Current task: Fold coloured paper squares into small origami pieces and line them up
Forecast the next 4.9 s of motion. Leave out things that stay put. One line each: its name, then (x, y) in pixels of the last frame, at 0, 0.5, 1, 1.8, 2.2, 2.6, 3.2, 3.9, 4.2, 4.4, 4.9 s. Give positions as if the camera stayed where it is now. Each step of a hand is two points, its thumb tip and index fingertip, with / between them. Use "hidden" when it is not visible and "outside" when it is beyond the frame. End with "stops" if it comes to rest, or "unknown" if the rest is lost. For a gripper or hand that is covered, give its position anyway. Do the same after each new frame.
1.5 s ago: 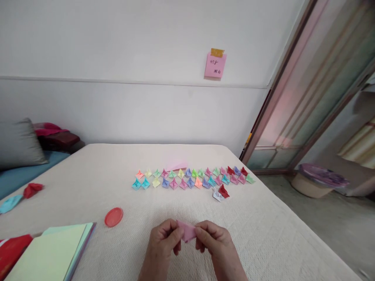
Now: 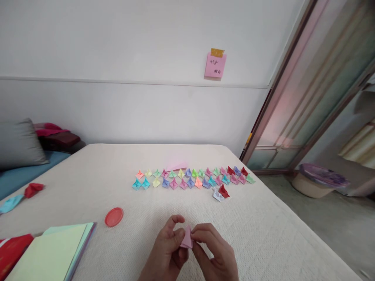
pink origami paper boat: (187, 239) (192, 239) (193, 243) (189, 240) (189, 236) (187, 236) (188, 228) (187, 231) stops
left hand: (185, 227)/(182, 221) (187, 229)/(190, 235) (191, 237)/(189, 242) (191, 233)/(186, 243) (191, 231)/(185, 234) (188, 233)/(185, 236) (186, 232)/(186, 224) (184, 228)/(179, 217) (188, 228)/(187, 242) (185, 226)/(184, 243) (184, 224)/(184, 239)
right hand: (193, 240)/(188, 243) (193, 238)/(193, 245) (196, 239)/(195, 248) (189, 234)/(194, 238) (189, 232)/(196, 235) (188, 235)/(191, 238) (194, 237)/(192, 242) (185, 232)/(191, 245) (185, 231)/(190, 245) (192, 226)/(188, 245) (185, 229)/(189, 244)

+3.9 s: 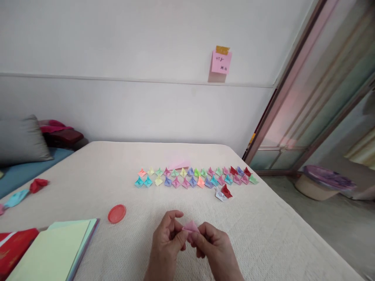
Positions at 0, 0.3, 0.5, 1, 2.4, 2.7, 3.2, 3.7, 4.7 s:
pink origami paper boat: (191, 229) (191, 230) (192, 232) (189, 232) (195, 227) (196, 228) (191, 237) stops
left hand: (188, 227)/(183, 215) (193, 227)/(191, 241) (189, 225)/(188, 241) (188, 222)/(188, 238) (191, 240)/(199, 231) (190, 227)/(188, 221) (189, 234)/(189, 233) (196, 235)/(195, 236) (192, 233)/(192, 244)
right hand: (189, 230)/(195, 244) (190, 230)/(195, 244) (197, 225)/(193, 244) (189, 228)/(193, 243) (199, 221)/(197, 238) (200, 222)/(197, 233) (193, 236)/(193, 235) (200, 237)/(198, 242) (193, 236)/(195, 243)

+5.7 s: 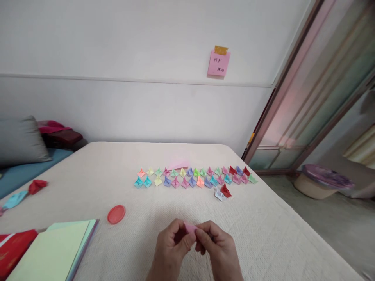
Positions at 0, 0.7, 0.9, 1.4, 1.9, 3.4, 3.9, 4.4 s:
left hand: (194, 229)/(195, 237) (194, 230)/(193, 237) (196, 233)/(195, 227) (187, 227)/(185, 216) (188, 234)/(195, 232) (185, 228)/(187, 229) (184, 228)/(186, 227) (179, 224)/(180, 221)
right hand: (195, 228)/(194, 237) (194, 233)/(191, 231) (196, 227)/(193, 230) (194, 229)/(193, 241) (195, 226)/(196, 239) (196, 234)/(189, 234) (200, 231)/(195, 232) (205, 224)/(201, 227)

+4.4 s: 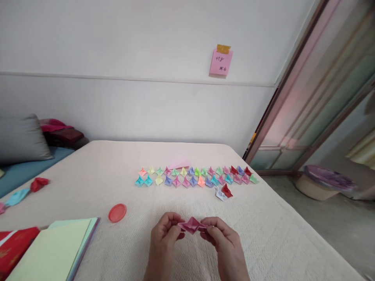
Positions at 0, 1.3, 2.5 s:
left hand: (181, 223)/(182, 221) (184, 223)/(186, 219) (179, 218)/(178, 213)
right hand: (207, 224)/(202, 226) (200, 233)/(191, 226) (195, 237)/(187, 233)

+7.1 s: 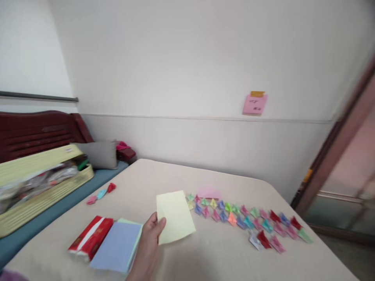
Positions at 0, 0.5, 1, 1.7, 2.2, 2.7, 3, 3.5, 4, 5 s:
pale yellow paper sheet: (175, 216) (209, 232) (213, 253) (216, 277) (215, 273) (216, 268) (212, 266) (213, 268) (212, 265) (212, 270)
left hand: (166, 217)/(169, 214) (201, 229)/(205, 225) (177, 242)/(188, 228) (202, 280)/(208, 280) (201, 278)/outside (203, 263)/(205, 241) outside/(221, 277) outside/(202, 264) outside (201, 276)/(207, 274)

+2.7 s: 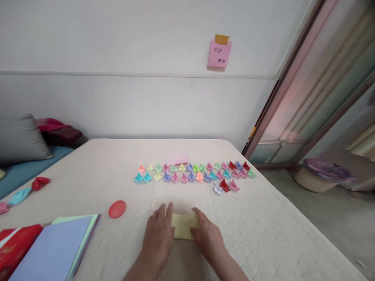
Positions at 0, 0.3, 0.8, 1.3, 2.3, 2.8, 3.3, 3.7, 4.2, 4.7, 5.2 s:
pale yellow paper sheet: (184, 226) (180, 225) (182, 226) (180, 225) (180, 229) (180, 230) (181, 229) (183, 228) (180, 228) (183, 230) (181, 237)
left hand: (170, 229)/(172, 207) (196, 279)/(189, 230) (184, 278)/(172, 226) (177, 248)/(183, 242) (169, 240)/(176, 236) (168, 241)/(175, 235) (173, 238)/(176, 234) (173, 233)/(174, 233) (173, 235)/(174, 233) (174, 238)/(177, 232) (172, 239)/(179, 220)
right hand: (198, 229)/(192, 210) (197, 228)/(192, 213) (202, 236)/(191, 235) (195, 235)/(188, 237) (194, 230)/(192, 234) (195, 231)/(193, 237) (197, 230)/(194, 233) (174, 258)/(175, 235) (174, 274)/(188, 237) (196, 237)/(194, 232) (195, 227)/(187, 230)

